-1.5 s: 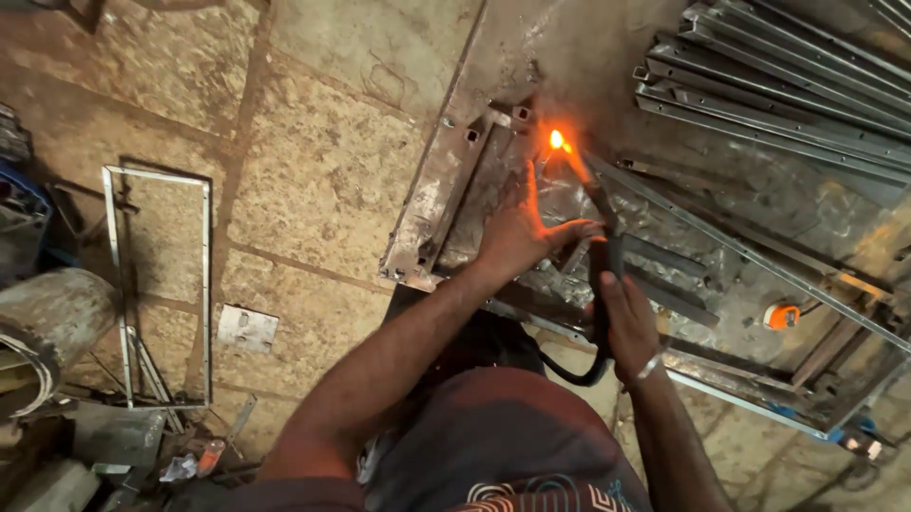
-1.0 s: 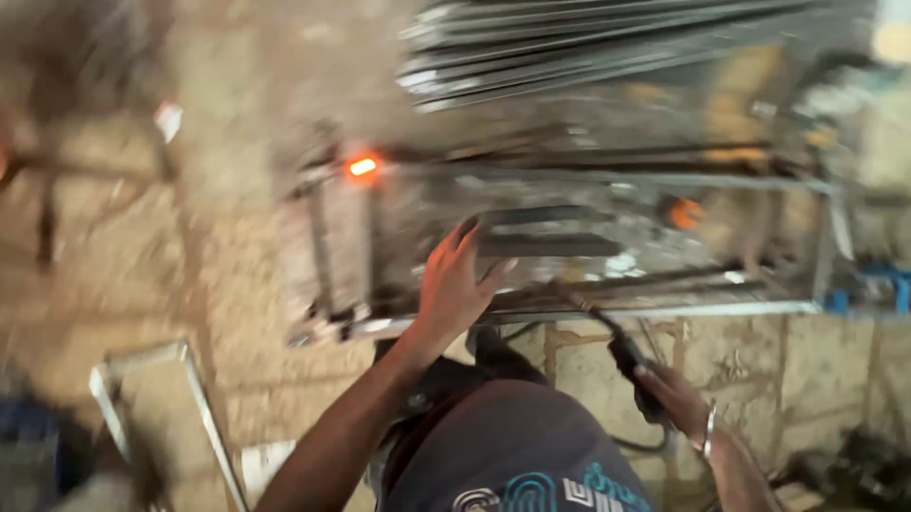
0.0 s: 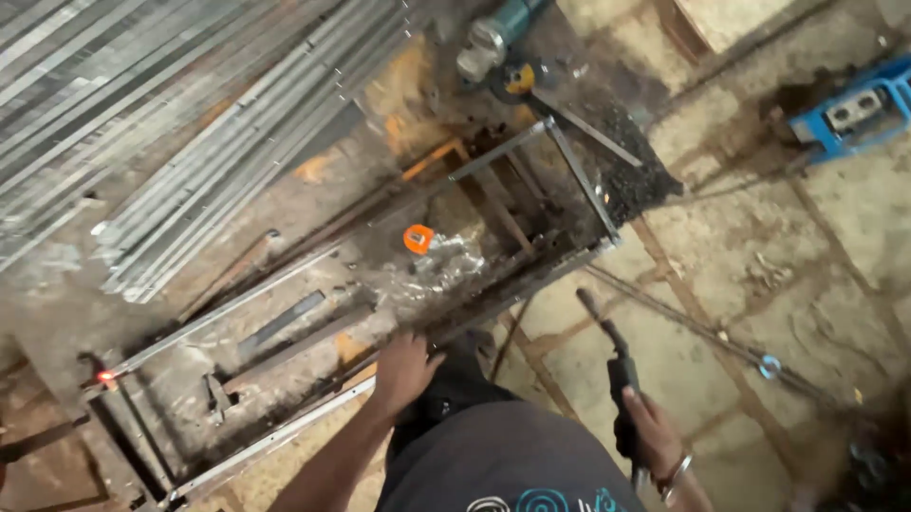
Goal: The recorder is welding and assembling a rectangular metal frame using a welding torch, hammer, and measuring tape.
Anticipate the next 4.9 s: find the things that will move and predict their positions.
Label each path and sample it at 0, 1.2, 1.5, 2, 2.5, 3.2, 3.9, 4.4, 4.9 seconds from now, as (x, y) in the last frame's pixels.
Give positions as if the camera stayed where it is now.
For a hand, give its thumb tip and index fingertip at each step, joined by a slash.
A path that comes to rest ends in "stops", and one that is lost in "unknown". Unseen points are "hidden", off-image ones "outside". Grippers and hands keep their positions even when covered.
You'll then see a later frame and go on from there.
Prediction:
black welding torch: (622, 370) (615, 398) (609, 369) (617, 336) (612, 322) (610, 323) (614, 325) stops
long rectangular metal frame: (373, 310) (355, 290) (373, 291) (385, 276) stops
small dark welding glass: hidden (312, 233) (323, 242) (441, 269) (580, 300) (581, 302) (586, 303) stops
left hand: (445, 354)/(424, 337) (338, 242)/(316, 241) (336, 242)/(321, 230) (582, 307)/(559, 297) (615, 318)/(583, 310) (613, 318)/(580, 313) (617, 321)/(580, 315) stops
right hand: (629, 387)/(617, 402) (618, 418)/(608, 434) (613, 390)/(603, 400) (619, 351)/(604, 363) (613, 338)/(598, 352) (611, 340)/(597, 351) (615, 343)/(600, 351) stops

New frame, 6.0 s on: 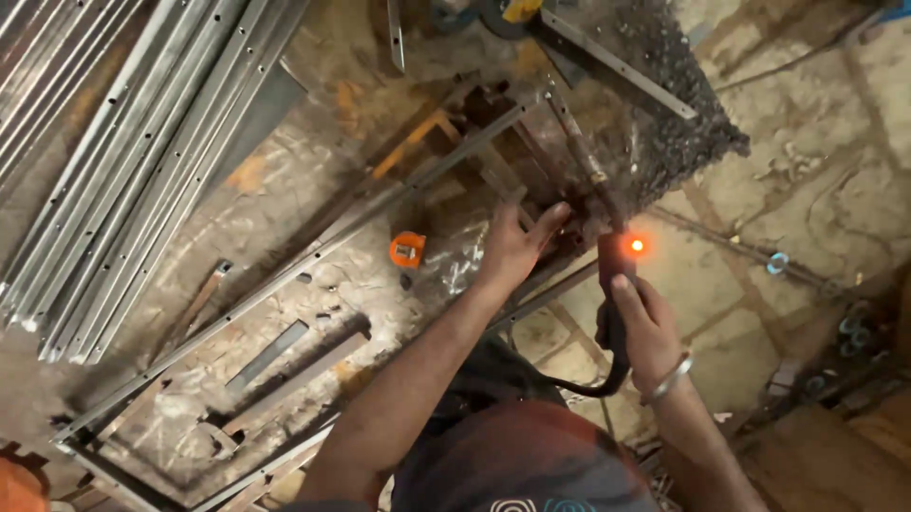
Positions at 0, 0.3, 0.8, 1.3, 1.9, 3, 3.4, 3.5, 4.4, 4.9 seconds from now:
black welding torch: (613, 245) (608, 196) (601, 186) (600, 186) (600, 188) (596, 197) (594, 198) (595, 199) (464, 401) outside
small dark welding glass: (538, 213) (551, 208) (550, 201) (551, 202) (549, 202) (549, 206) (548, 207) (548, 207) (353, 456) outside
left hand: (569, 211)/(546, 195) (591, 212)/(546, 186) (584, 200)/(541, 188) (584, 203)/(537, 187) (583, 205)/(542, 188) (581, 213)/(542, 194) (580, 217)/(539, 193) (580, 218)/(538, 192) (354, 461)/(361, 425) outside/(248, 495)
right hand: (623, 280)/(609, 291) (610, 224)/(597, 247) (603, 213)/(591, 231) (604, 213)/(592, 231) (604, 216)/(591, 235) (600, 224)/(586, 238) (598, 226)/(585, 240) (598, 227)/(584, 242) (480, 414)/(483, 412) outside

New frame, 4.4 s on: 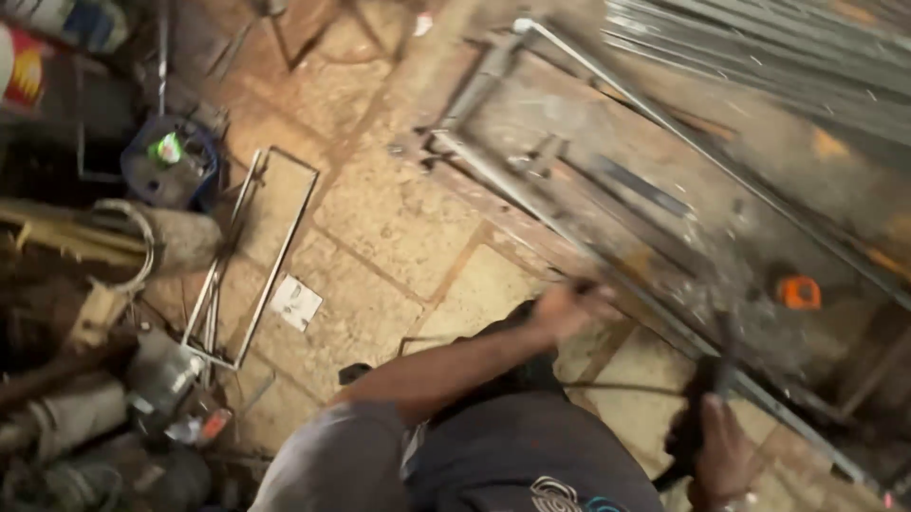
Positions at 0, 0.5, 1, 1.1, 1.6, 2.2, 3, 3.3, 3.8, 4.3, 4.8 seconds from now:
black welding torch: (707, 381) (510, 215) (498, 199) (496, 198) (491, 193) (490, 194) (490, 192) (492, 193) (563, 122) (572, 66) (574, 68)
small dark welding glass: (584, 287) (459, 196) (478, 193) (475, 192) (470, 191) (471, 193) (473, 191) (473, 193) (467, 185) (469, 191) (473, 196)
left hand: (611, 293)/(606, 288) (465, 187)/(475, 193) (479, 179)/(476, 194) (474, 178)/(479, 195) (476, 180)/(492, 189) (473, 179)/(485, 192) (474, 178)/(489, 192) (475, 178)/(488, 192) (476, 172)/(492, 184) (477, 178)/(487, 187) (480, 182)/(489, 195)
right hand: (712, 400)/(690, 402) (509, 233)/(513, 251) (496, 208)/(500, 226) (495, 207)/(500, 228) (491, 206)/(495, 225) (491, 206)/(494, 226) (492, 204)/(496, 227) (492, 203)/(498, 227) (562, 123)/(559, 154) (569, 72)/(566, 97) (571, 76)/(570, 104)

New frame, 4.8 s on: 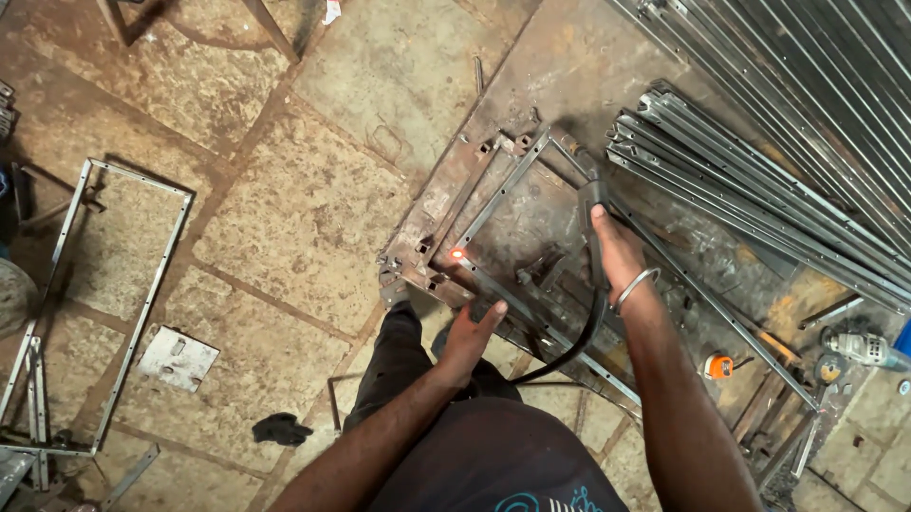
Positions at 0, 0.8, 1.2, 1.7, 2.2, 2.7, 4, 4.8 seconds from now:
black welding torch: (595, 193) (594, 192) (594, 191) (596, 195) (596, 197) (594, 197) (618, 251) outside
small dark welding glass: (481, 309) (484, 308) (483, 307) (484, 307) (484, 308) (483, 308) (483, 303) (594, 332)
left hand: (501, 307)/(488, 295) (501, 304)/(481, 296) (501, 303)/(481, 296) (502, 303)/(483, 296) (503, 305)/(484, 296) (502, 305)/(487, 299) (505, 301)/(502, 308) (607, 348)/(587, 335)
right hand: (599, 209)/(583, 221) (601, 207)/(582, 219) (601, 207)/(587, 218) (602, 210)/(590, 219) (601, 212)/(583, 224) (600, 211)/(581, 227) (627, 270)/(612, 296) outside

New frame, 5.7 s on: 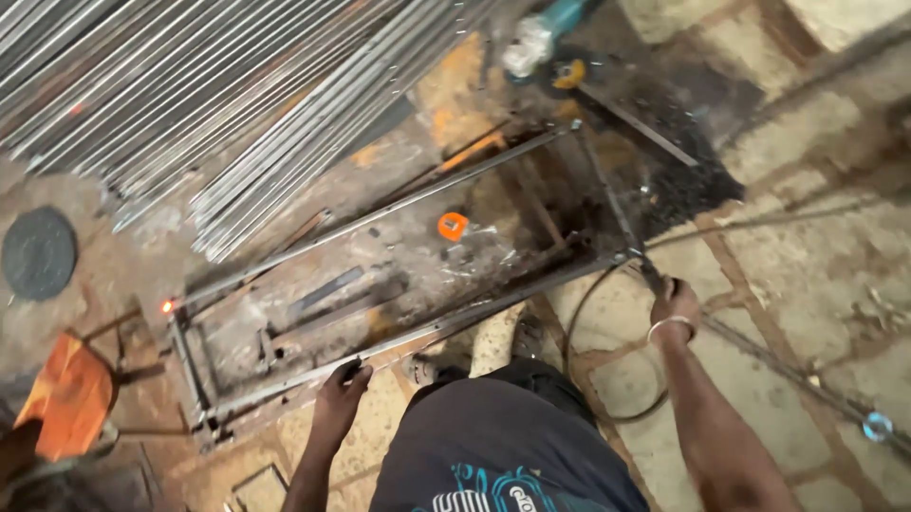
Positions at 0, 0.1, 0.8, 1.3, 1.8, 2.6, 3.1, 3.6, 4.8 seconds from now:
long rectangular metal frame: (406, 277) (406, 277) (422, 252) (401, 178) (381, 175) (315, 52) outside outside hidden
small dark welding glass: (349, 371) (347, 388) (359, 448) (326, 406) (325, 394) (350, 408) hidden hidden hidden
left hand: (367, 371)/(356, 363) (362, 386)/(353, 379) (366, 439)/(365, 434) (333, 398)/(337, 395) (329, 389)/(336, 383) (355, 394)/(359, 387) (303, 332)/(311, 333) unknown
right hand: (657, 277)/(663, 282) (593, 300)/(598, 302) (452, 314)/(448, 289) (387, 164)/(399, 124) (360, 172)/(380, 134) (277, 4)/outside outside outside (383, 138)/(378, 104)

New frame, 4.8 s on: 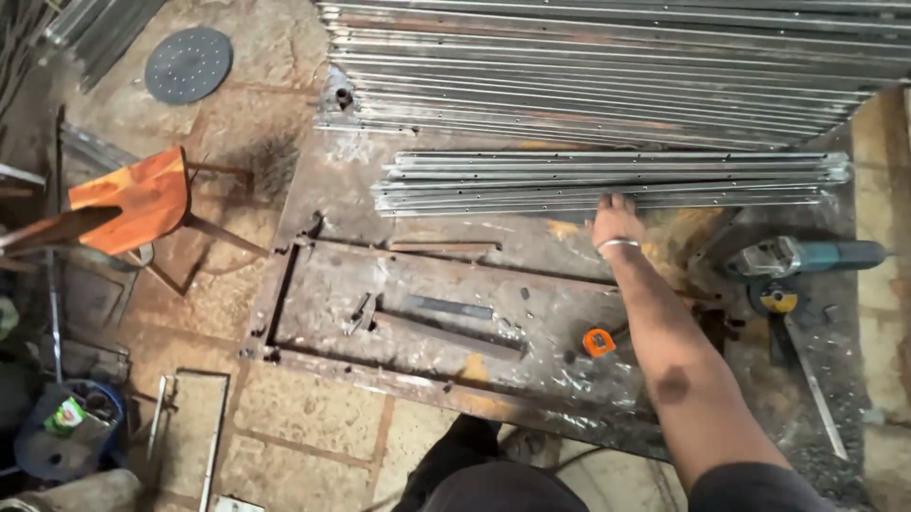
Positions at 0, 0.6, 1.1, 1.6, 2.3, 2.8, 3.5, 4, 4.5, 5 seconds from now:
small dark welding glass: hidden (315, 450) (312, 496) (400, 456) (355, 479) (343, 312) (289, 248) (293, 250) (288, 250) (271, 263)
long drilled steel tube: (612, 205) (595, 218) (590, 200) (608, 342) (574, 367) (515, 338) (483, 258) (492, 283) (493, 281) (518, 283)
long drilled steel tube: (612, 210) (596, 224) (592, 208) (610, 348) (579, 376) (553, 386) (553, 386) (553, 386) (553, 386) (571, 397)
left hand: (370, 459)/(354, 459) (344, 418)/(331, 422) (334, 476)/(322, 478) (415, 458)/(406, 438) (368, 481)/(363, 467) (360, 335)/(348, 305) (301, 241)/(296, 244) (308, 243)/(308, 245) (304, 244)/(304, 245) (287, 261)/(274, 258)
right hand: (586, 225)/(603, 198) (584, 220)/(581, 205) (581, 207)/(575, 192) (531, 355)/(524, 333) (558, 379)/(570, 355) (576, 353)/(584, 344) (538, 278)/(543, 272) (528, 295)/(533, 280) (526, 290)/(529, 277) (592, 404)/(603, 377)

